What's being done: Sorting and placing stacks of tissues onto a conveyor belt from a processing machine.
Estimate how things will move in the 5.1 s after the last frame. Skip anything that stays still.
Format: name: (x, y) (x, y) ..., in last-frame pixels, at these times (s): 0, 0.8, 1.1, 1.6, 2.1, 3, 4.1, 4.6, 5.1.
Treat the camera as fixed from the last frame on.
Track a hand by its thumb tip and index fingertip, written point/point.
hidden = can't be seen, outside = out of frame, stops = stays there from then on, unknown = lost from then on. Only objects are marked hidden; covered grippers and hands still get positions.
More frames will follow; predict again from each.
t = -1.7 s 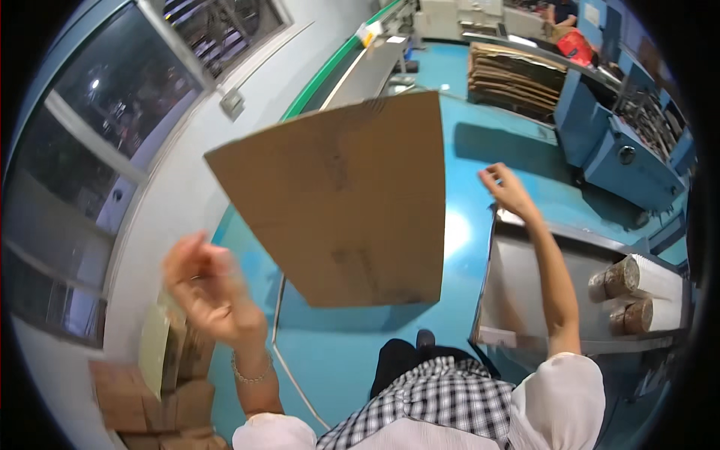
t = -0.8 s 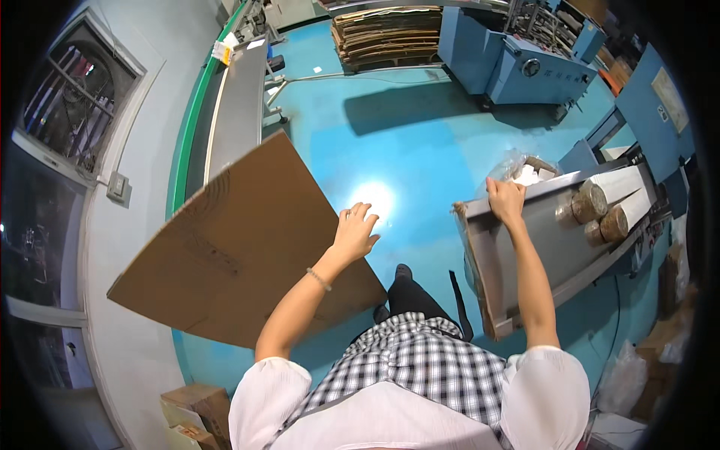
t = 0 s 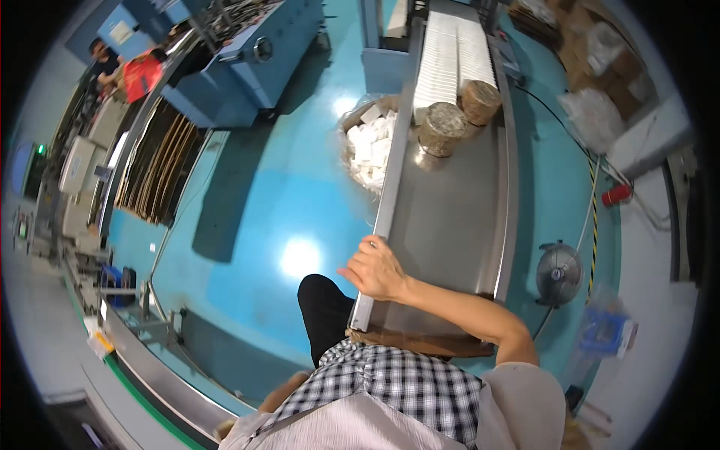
brown cylindrical weight: (479, 102) (479, 102) (479, 102) (488, 107) (485, 126) (484, 155) (484, 155) hidden hidden
medium stack of white tissues: (476, 65) (476, 65) (476, 65) (476, 65) (481, 88) (488, 98) (126, 356) (176, 406) (183, 414)
left hand: (307, 364)/(298, 359) (270, 235)/(270, 244) (353, 131)/(353, 127) (461, 100)/(470, 83) (487, 83)/(484, 65) (495, 101)/(489, 87) (149, 347)/(163, 383) (184, 399)/(205, 423) (176, 398)/(190, 428)
right hand: (342, 272)/(357, 271) (339, 260)/(357, 261) (430, 133)/(441, 125) (478, 110)/(507, 98) (488, 110)/(485, 127) (494, 116)/(499, 134) (140, 339)/(130, 349) (175, 393)/(171, 391) (176, 397)/(178, 392)

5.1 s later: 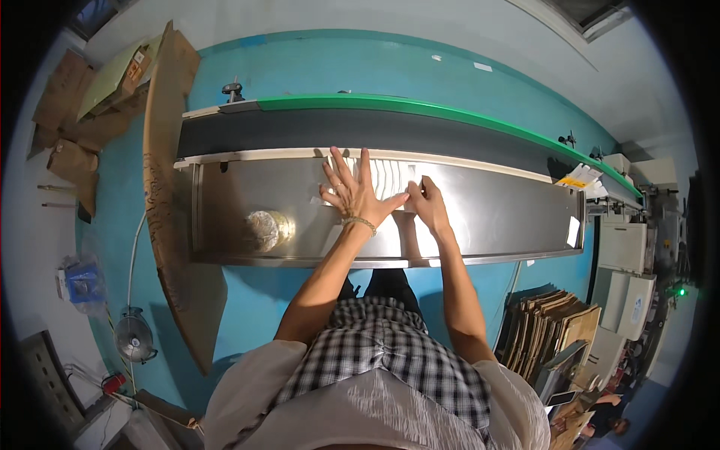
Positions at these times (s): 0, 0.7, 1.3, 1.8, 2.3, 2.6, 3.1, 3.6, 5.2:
medium stack of white tissues: (376, 180) (381, 178) (381, 178) (380, 178) (382, 176) (378, 172) (374, 168) (368, 170) (350, 173)
small folded tissue bundle: hidden hidden hidden hidden hidden (422, 147) (463, 134) (463, 134) hidden
small folded tissue bundle: hidden hidden hidden hidden hidden hidden (417, 147) (454, 133) hidden
left hand: (401, 196)/(362, 149) (409, 201)/(374, 155) (408, 197)/(372, 150) (403, 194)/(369, 151) (402, 191)/(368, 153) (395, 187)/(361, 152) (386, 188)/(349, 151) (383, 183)/(344, 150) (359, 183)/(330, 168)
right hand: (410, 183)/(412, 190) (414, 182)/(418, 195) (416, 186)/(417, 198) (410, 182)/(408, 187) (408, 175)/(404, 185) (425, 161)/(419, 164) (418, 154)/(410, 164) (410, 155)/(406, 162) (377, 154)/(376, 163)

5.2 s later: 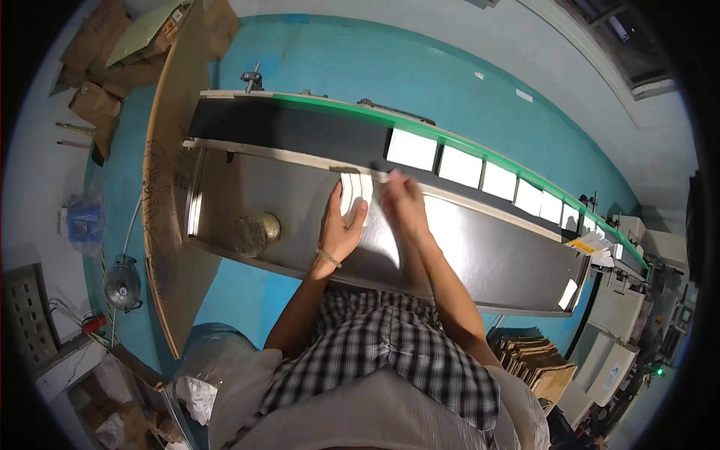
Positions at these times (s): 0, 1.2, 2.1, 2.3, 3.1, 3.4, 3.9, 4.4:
medium stack of white tissues: (356, 193) (310, 131) hidden hidden hidden hidden hidden hidden
left hand: (363, 204)/(338, 181) (308, 149)/(317, 131) (282, 330)/(281, 320) (240, 365)/(236, 361) (205, 449)/(203, 449) outside (168, 437)/(164, 444) (172, 444)/outside
right hand: (389, 177)/(386, 185) (352, 191)/(349, 193) (346, 222)/(351, 217) (328, 260)/(326, 251) (169, 417)/(163, 411) (160, 432)/(160, 423) (156, 427)/(153, 424) (171, 447)/(169, 444)

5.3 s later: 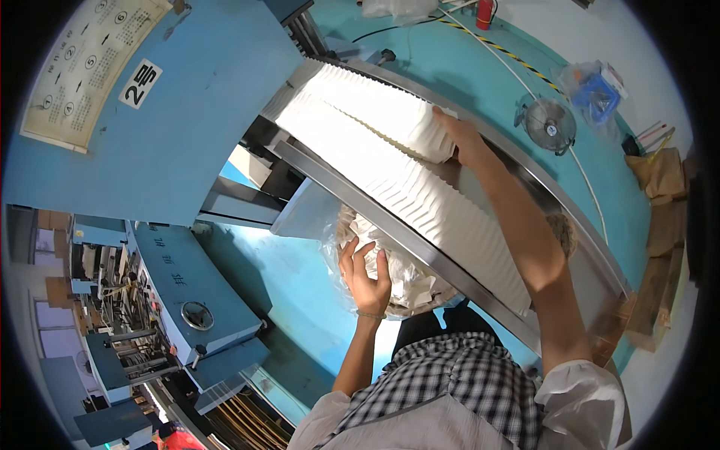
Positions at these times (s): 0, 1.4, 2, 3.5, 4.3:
short stack of white tissues: (432, 135) (434, 135) (436, 133) (511, 242) outside
left hand: (382, 253)/(373, 246) (387, 283)/(381, 276) (393, 278)/(388, 270) (447, 257)/(437, 236) outside
right hand: (432, 108)/(435, 122) (423, 117)/(449, 124) (422, 114)/(448, 128) (491, 259)/(547, 205) outside

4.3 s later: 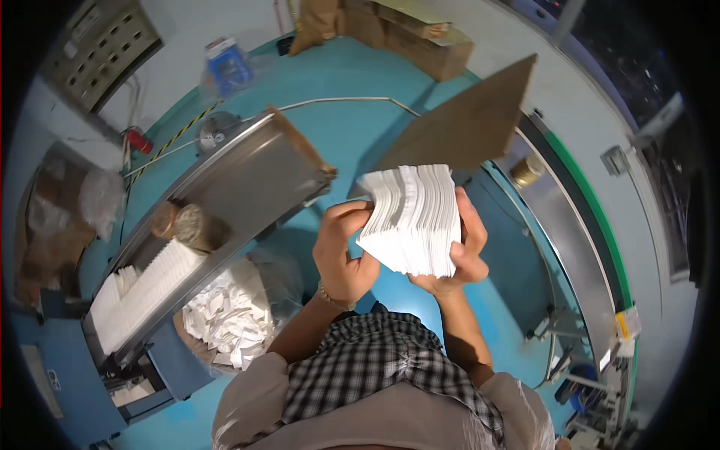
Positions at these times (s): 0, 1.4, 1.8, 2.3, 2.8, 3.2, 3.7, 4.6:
short stack of white tissues: (409, 219) (560, 210) (554, 210) (556, 211) (558, 212) (551, 208) (525, 254) hidden
small folded tissue bundle: hidden hidden (574, 212) (622, 241) (622, 241) (622, 241) (622, 241) hidden
small folded tissue bundle: hidden hidden hidden (557, 222) (558, 222) (576, 221) (587, 231) hidden
left hand: (378, 231)/(365, 216) (559, 219)/(549, 200) (558, 219)/(548, 191) (559, 220)/(548, 197) (564, 223)/(553, 196) (553, 217)/(548, 200) (525, 250)/(511, 244) (246, 314)/(248, 310)
right hand: (388, 251)/(456, 240) (567, 209)/(560, 216) (562, 221)/(555, 222) (565, 215)/(558, 219) (565, 215)/(553, 225) (582, 226)/(574, 231) (595, 267)/(599, 271) (374, 290)/(370, 288)

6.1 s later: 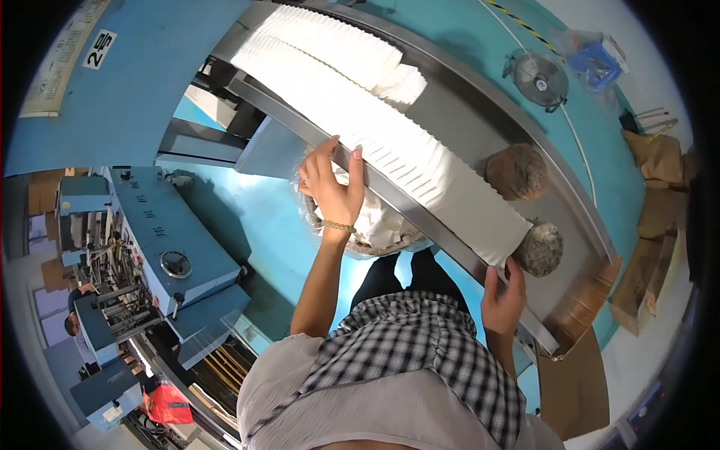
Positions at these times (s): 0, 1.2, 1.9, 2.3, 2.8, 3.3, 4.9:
pale mottled cylindrical weight: (538, 249) (538, 249) (574, 251) (574, 251) (586, 259) stops
long stack of white tissues: (446, 189) (447, 189) (479, 198) (484, 204) (507, 230) (509, 232) outside
left hand: (359, 156)/(337, 142) (360, 153)/(334, 140) (413, 182)/(390, 174) (419, 192)/(398, 183) (448, 220)/(433, 201) (474, 216)/(448, 158) outside/(506, 441)
right hand: (493, 269)/(509, 254) (498, 259)/(516, 244) (534, 264)/(544, 255) (527, 260)/(542, 252) (548, 292)/(563, 286) (537, 276)/(562, 272) outside

